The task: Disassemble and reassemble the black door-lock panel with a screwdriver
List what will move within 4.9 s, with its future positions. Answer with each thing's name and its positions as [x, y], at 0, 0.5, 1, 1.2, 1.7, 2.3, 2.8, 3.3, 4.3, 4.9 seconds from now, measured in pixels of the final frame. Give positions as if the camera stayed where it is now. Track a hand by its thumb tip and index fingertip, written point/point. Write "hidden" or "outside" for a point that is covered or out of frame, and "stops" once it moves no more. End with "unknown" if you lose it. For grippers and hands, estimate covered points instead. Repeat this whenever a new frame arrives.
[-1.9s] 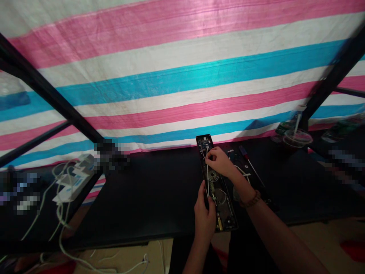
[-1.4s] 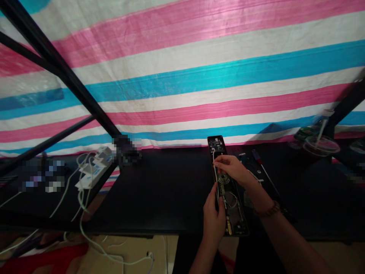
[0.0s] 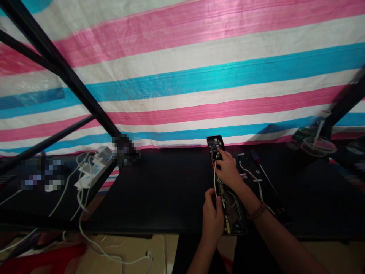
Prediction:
left hand: [217, 197]/[218, 192] [216, 196]/[218, 200] stops

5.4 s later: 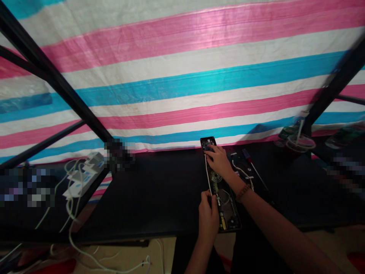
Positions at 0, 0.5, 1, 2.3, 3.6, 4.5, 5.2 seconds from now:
left hand: [213, 196]/[214, 198] [213, 195]/[214, 198] [214, 196]/[213, 194] [213, 196]/[210, 185] stops
right hand: [208, 155]/[204, 152] [207, 155]/[204, 151] [205, 152]/[203, 153] [205, 152]/[203, 154] [225, 164]/[221, 157] [232, 182]/[228, 178] [215, 175]/[209, 171]

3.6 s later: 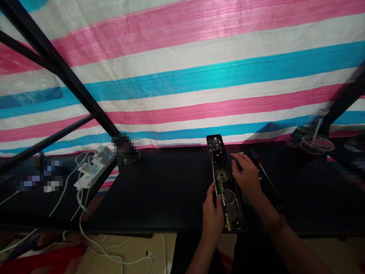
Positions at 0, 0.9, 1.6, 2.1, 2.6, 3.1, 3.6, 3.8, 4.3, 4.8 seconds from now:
right hand: [232, 163]/[228, 155] [239, 181]/[235, 177] [221, 173]/[215, 169] [221, 174]/[215, 170] [222, 175]/[217, 171] [222, 175]/[217, 172] [221, 174]/[214, 171] [219, 172]/[213, 168] [222, 175]/[215, 172] [222, 176]/[217, 172]

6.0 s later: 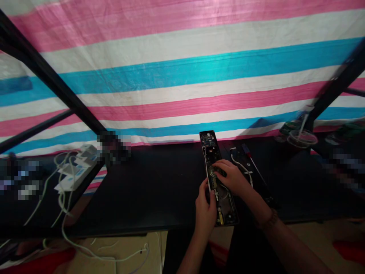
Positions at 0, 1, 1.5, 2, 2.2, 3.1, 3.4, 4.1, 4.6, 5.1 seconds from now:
brass-colored metal plate: hidden hidden [234, 187] [235, 186] [234, 186] [217, 178] stops
right hand: [216, 171]/[211, 168] [217, 172]/[215, 166] [239, 191]/[236, 185] [231, 185]/[229, 182] [234, 181]/[232, 181] [215, 173]/[212, 168] [214, 173]/[213, 168] [215, 179]/[214, 168] [220, 187]/[218, 173] [219, 192]/[214, 180]

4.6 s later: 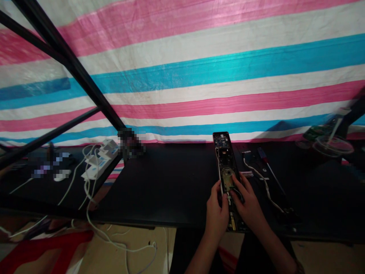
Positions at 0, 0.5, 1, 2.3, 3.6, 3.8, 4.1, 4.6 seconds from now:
white cable with connectors: [264, 179] [264, 179] [264, 179] [264, 178] [259, 178] [260, 179] [258, 178] [255, 177]
right hand: [233, 190]/[232, 175] [232, 195]/[228, 182] [232, 198]/[228, 184] [261, 187]/[257, 182] [229, 145]/[230, 149] stops

